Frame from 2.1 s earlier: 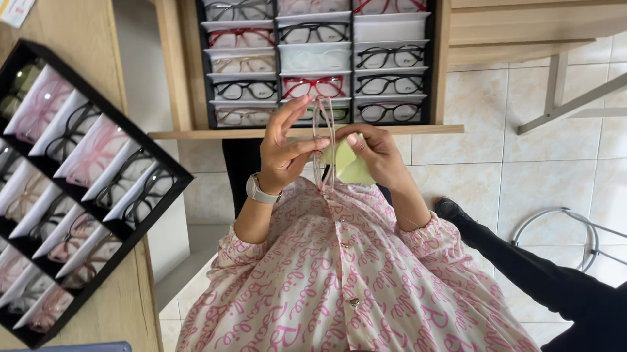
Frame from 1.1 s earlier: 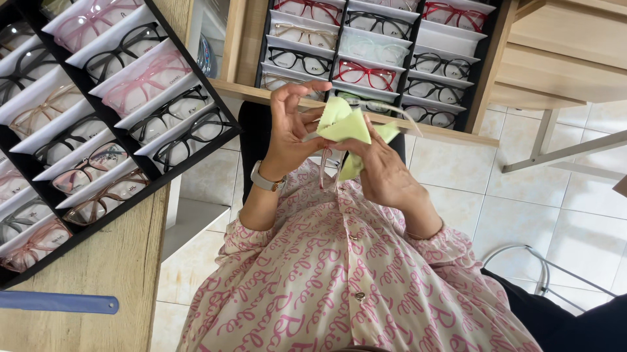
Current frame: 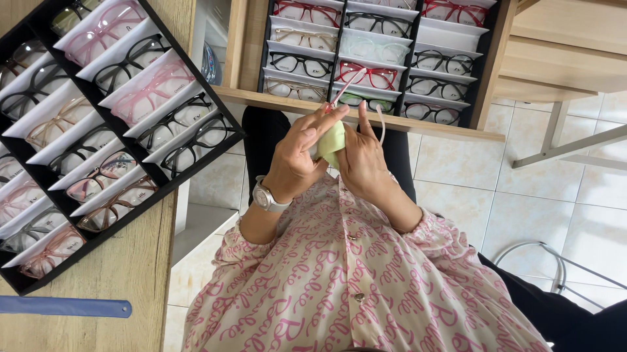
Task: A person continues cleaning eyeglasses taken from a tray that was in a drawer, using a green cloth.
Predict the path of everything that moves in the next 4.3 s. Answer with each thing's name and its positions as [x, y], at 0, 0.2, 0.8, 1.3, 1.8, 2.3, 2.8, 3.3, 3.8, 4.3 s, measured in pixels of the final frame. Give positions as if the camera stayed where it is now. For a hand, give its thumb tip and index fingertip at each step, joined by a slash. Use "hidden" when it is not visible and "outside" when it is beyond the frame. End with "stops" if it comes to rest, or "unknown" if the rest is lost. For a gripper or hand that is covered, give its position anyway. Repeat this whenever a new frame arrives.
clear pink eyeglasses: [328, 132] [311, 134] [307, 138] [315, 148] [298, 127] [349, 128] [349, 133] [359, 133] [342, 114] [321, 116]
green cleaning cloth: [331, 143] [329, 158] [385, 157] [345, 123] [432, 101] [363, 134] [361, 135] [374, 134] [346, 157] [344, 150]
left hand: [335, 134]/[320, 130] [326, 130]/[281, 103] [313, 124]/[309, 116] [330, 144]/[325, 135] [305, 136]/[293, 138] [347, 145]/[343, 146] [338, 147]/[345, 157] [352, 150]/[361, 157] [335, 131]/[350, 124] [325, 132]/[340, 120]
right hand: [337, 139]/[333, 129] [338, 155]/[336, 142] [396, 140]/[389, 149] [357, 110]/[343, 96] [450, 92]/[457, 43] [358, 113]/[392, 63] [368, 112]/[408, 64] [368, 121]/[396, 84] [336, 142]/[351, 96] [327, 152]/[347, 101]

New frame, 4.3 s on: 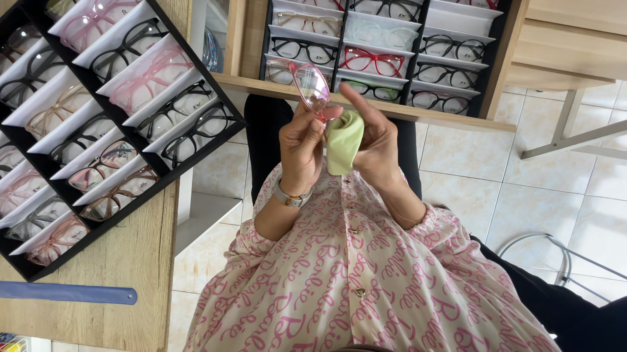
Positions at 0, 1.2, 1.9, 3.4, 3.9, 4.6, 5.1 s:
clear pink eyeglasses: [319, 106] [336, 114] [346, 153] [370, 113] [475, 12] [455, 22] [455, 22]
green cleaning cloth: [343, 141] [351, 119] [396, 121] [422, 119] [425, 114] [423, 110] [438, 104]
red eyeglasses: [468, 2] [468, 2] [468, 2] [468, 2] [468, 2] outside [435, 40]
left hand: [322, 122]/[339, 109] [322, 130]/[337, 139] [328, 149]/[323, 151] [370, 119]/[364, 118] [461, 19]/[453, 19] outside [428, 38]/[430, 40]
right hand: [325, 143]/[347, 89] [337, 124]/[364, 63] [394, 97]/[389, 57] [410, 123]/[415, 97] [437, 106]/[435, 96] [438, 106]/[433, 95] [454, 100]/[447, 79]

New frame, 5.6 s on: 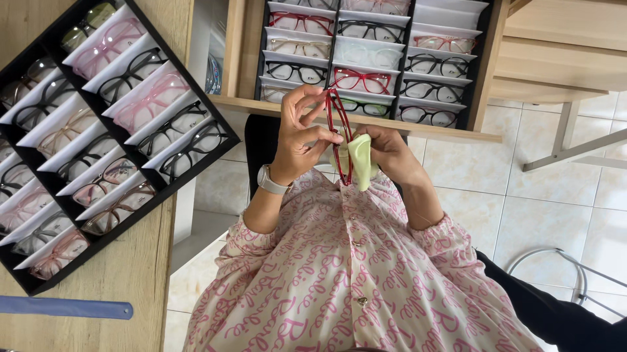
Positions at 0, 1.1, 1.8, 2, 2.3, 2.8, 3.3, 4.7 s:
green cleaning cloth: [360, 159] [344, 137] [320, 170] [356, 160] [359, 112] [372, 92] [368, 102] [356, 137]
red eyeglasses: [339, 135] [306, 126] [287, 132] [259, 143] [261, 143] [285, 157] [297, 136] [308, 125]
left hand: [343, 132]/[342, 136] [300, 138]/[293, 140] [288, 127]/[244, 93] [263, 130]/[215, 98] [276, 136]/[252, 119] [300, 155]/[293, 148] [301, 144]/[319, 146] [299, 135]/[328, 139]
right hand: [358, 148]/[353, 142] [355, 126]/[335, 113] [321, 166]/[323, 157] [373, 142]/[354, 154] [361, 111]/[352, 98] [394, 76]/[359, 81] [382, 79]/[372, 48] [365, 131]/[365, 95]

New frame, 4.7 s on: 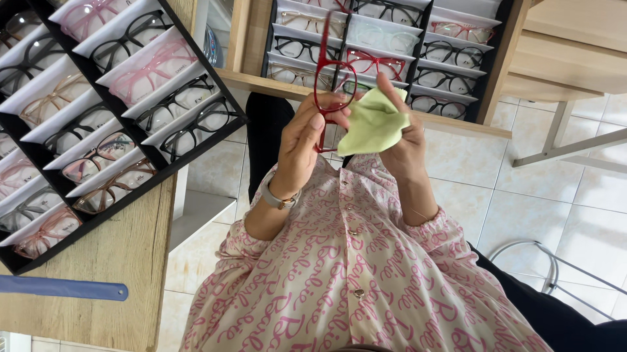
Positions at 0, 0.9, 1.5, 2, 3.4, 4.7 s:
green cleaning cloth: [373, 123] [342, 138] [345, 145] [354, 117] [366, 119] [326, 145]
red eyeglasses: [328, 108] [328, 109] [318, 109] [346, 113] [343, 129] [297, 97]
left hand: [322, 119]/[351, 124] [327, 117]/[349, 105] [320, 123]/[343, 119] [335, 132]/[343, 141] [336, 140]/[335, 152] [300, 109]/[313, 96]
right hand: [384, 118]/[386, 79] [336, 135]/[352, 88] [354, 138]/[359, 98] [348, 114]/[385, 45] [368, 103]/[368, 58] [336, 123]/[339, 94]

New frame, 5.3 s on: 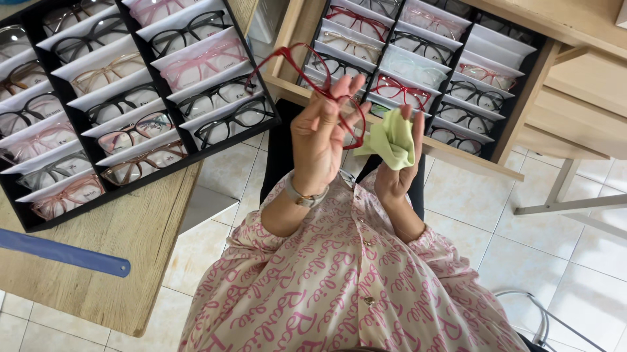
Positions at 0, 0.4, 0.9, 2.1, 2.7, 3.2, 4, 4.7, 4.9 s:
green cleaning cloth: [391, 139] [401, 123] [398, 164] [476, 122] [477, 122] [495, 119] [415, 149] [407, 129] [396, 135]
red eyeglasses: [333, 98] [400, 110] [358, 136] [501, 57] [502, 49] stops
black eyeglasses: [505, 28] [505, 28] [505, 28] hidden hidden [510, 54] [389, 116] [375, 107] [374, 122]
left hand: [334, 103]/[347, 82] [387, 160]/[402, 142] [373, 135]/[392, 129] [496, 52]/[501, 47] [487, 41]/[473, 50] [495, 49]/[503, 47] [400, 113]/[398, 119] [377, 106]/[359, 96] [378, 122]/[355, 104]
right hand: [393, 143]/[418, 113] [404, 134]/[445, 71] [402, 141]/[390, 133] [482, 137]/[484, 103] [486, 130]/[485, 105] [514, 121]/[509, 100] [417, 138]/[415, 128] [415, 129]/[410, 114] [399, 130]/[395, 118]

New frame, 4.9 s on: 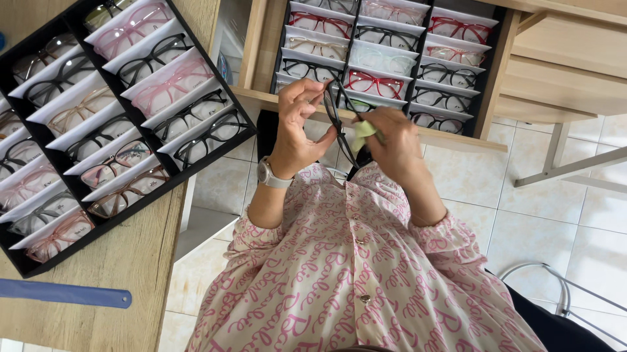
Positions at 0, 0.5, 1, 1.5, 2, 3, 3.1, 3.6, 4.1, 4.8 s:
green cleaning cloth: [362, 132] [426, 84] [337, 137] [346, 173] [394, 146] [413, 82] [411, 77] [336, 104] [351, 124] [369, 129]
black eyeglasses: [337, 123] [330, 128] [341, 127] [324, 120] [306, 120] [303, 129] [299, 122] [342, 119] [343, 126] [358, 127]
left hand: [340, 123]/[311, 110] [335, 123]/[297, 113] [345, 130]/[332, 126] [321, 114]/[305, 81] [311, 112]/[300, 101] [305, 137]/[300, 140] [303, 135]/[292, 138] [339, 129]/[336, 133] [335, 138]/[346, 158] [353, 137]/[362, 154]
right hand: [365, 127]/[359, 116] [441, 89]/[432, 73] [347, 117]/[339, 102] [356, 155]/[356, 154] [405, 116]/[398, 126] [422, 60]/[416, 46] [424, 56]/[428, 26] [344, 121]/[360, 70] [349, 125]/[387, 65] [367, 131]/[406, 85]

